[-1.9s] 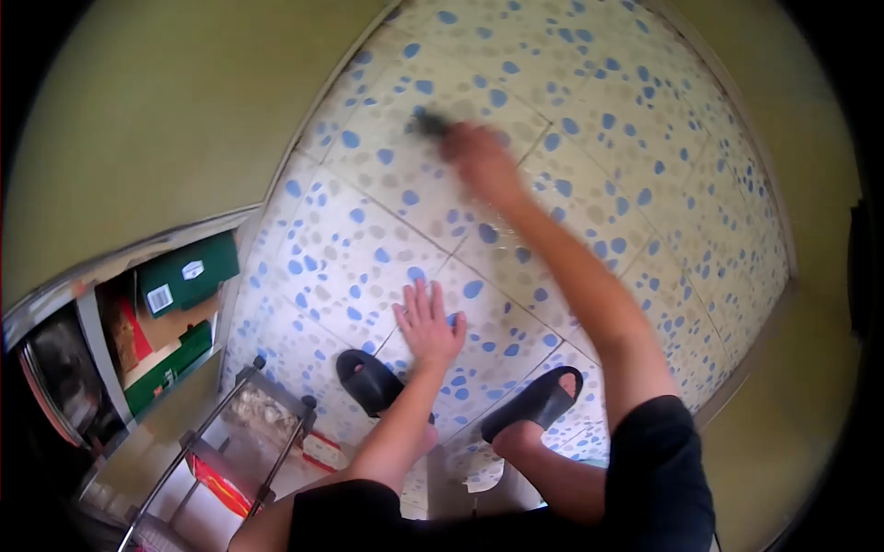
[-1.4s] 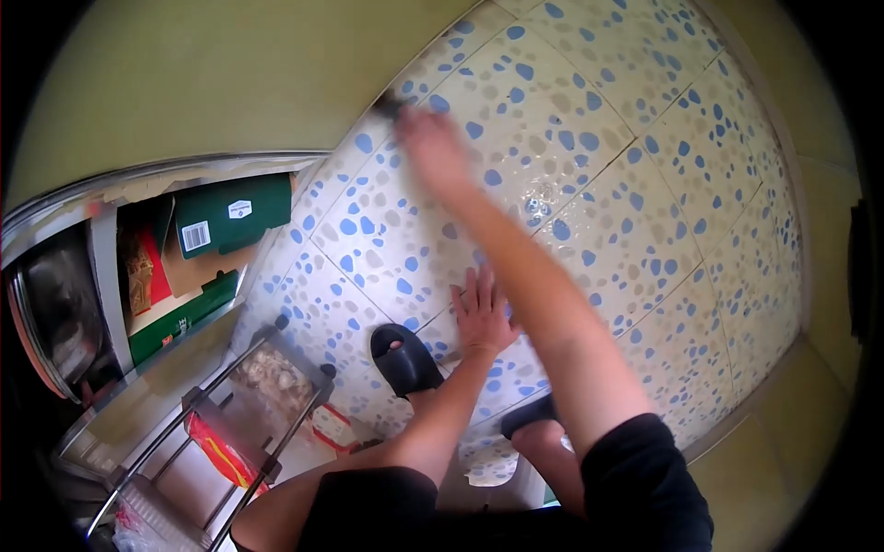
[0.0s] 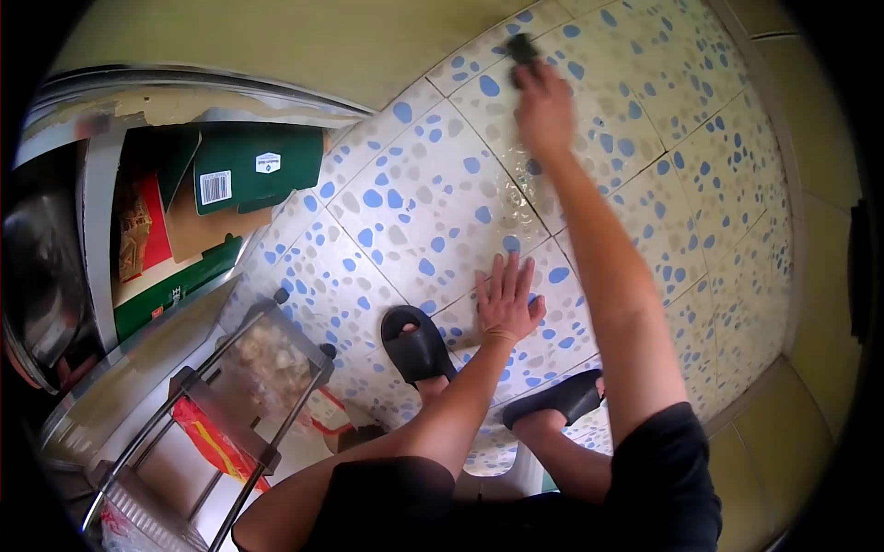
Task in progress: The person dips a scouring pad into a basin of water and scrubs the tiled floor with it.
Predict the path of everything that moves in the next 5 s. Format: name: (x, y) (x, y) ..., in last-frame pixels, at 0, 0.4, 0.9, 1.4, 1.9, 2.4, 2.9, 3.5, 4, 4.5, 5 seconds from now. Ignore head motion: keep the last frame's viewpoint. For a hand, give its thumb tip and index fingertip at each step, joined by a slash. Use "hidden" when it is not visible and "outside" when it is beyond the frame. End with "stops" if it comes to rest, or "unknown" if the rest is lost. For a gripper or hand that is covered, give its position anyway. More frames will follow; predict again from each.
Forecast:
dark green scouring pad: (524, 58) (375, 173) (648, 121) (392, 234) (407, 217) (696, 150) (509, 217) (436, 287) (612, 197) (687, 204) (642, 282)
left hand: (539, 298)/(527, 257) (539, 298)/(526, 259) (533, 298)/(526, 261) (541, 309)/(546, 280) (539, 311)/(548, 281) (546, 318)/(548, 287) (548, 333)/(551, 305) (556, 346)/(564, 320) stops
right hand: (528, 94)/(521, 70) (390, 205)/(385, 188) (637, 148)/(641, 124) (418, 257)/(412, 236) (426, 252)/(417, 225) (679, 168)/(688, 148) (525, 251)/(518, 231) (458, 313)/(444, 296) (606, 242)/(606, 218) (677, 229)/(683, 205) (638, 320)/(639, 295)

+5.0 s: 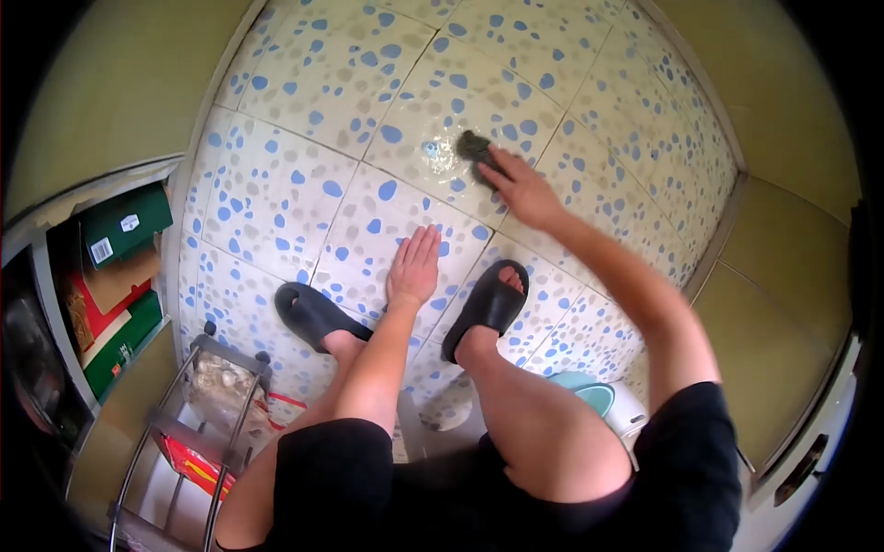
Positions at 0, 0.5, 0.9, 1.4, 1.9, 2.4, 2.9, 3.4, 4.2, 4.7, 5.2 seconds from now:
dark green scouring pad: (479, 153) (486, 151) (383, 258) (546, 165) (443, 208) (476, 217) (528, 133) (590, 110) (581, 158) (451, 173) (603, 70)
left hand: (430, 259)/(436, 235) (364, 251)/(328, 238) (359, 254)/(326, 238) (358, 253)/(327, 238) (357, 251)/(325, 236) (403, 226)/(389, 194) (409, 218)/(395, 185) (408, 218)/(394, 186) unknown
right hand: (502, 192)/(482, 167) (486, 172)/(496, 155) (408, 286)/(391, 267) (534, 189)/(543, 169) (458, 236)/(446, 215) (484, 248)/(477, 226) (524, 168)/(524, 146) (583, 126)/(582, 116) (575, 184)/(576, 169) (463, 205)/(454, 184) (590, 86)/(599, 71)

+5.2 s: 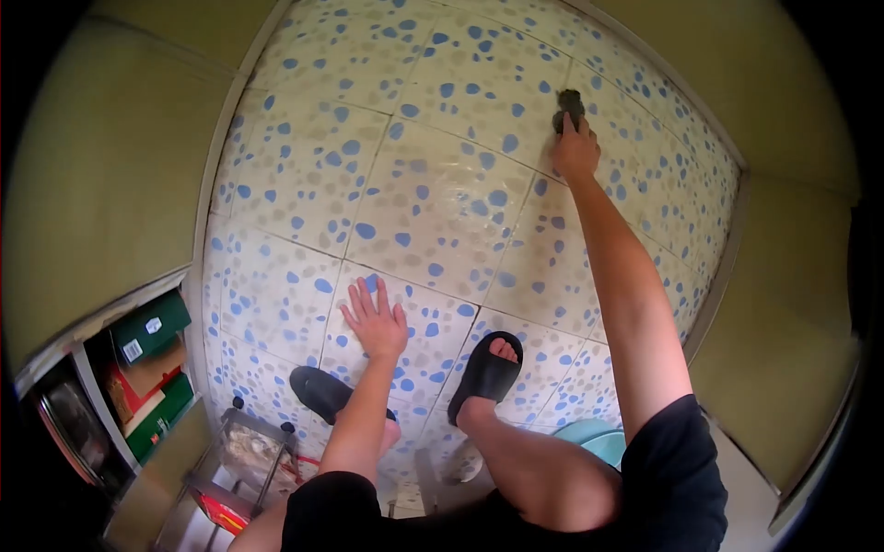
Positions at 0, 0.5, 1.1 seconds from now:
dark green scouring pad: (569, 112) (323, 202) (404, 262)
left hand: (396, 306)/(376, 279) (398, 308)/(380, 280) (410, 348)/(394, 320)
right hand: (559, 134)/(565, 114) (352, 224)/(330, 212) (430, 285)/(407, 272)

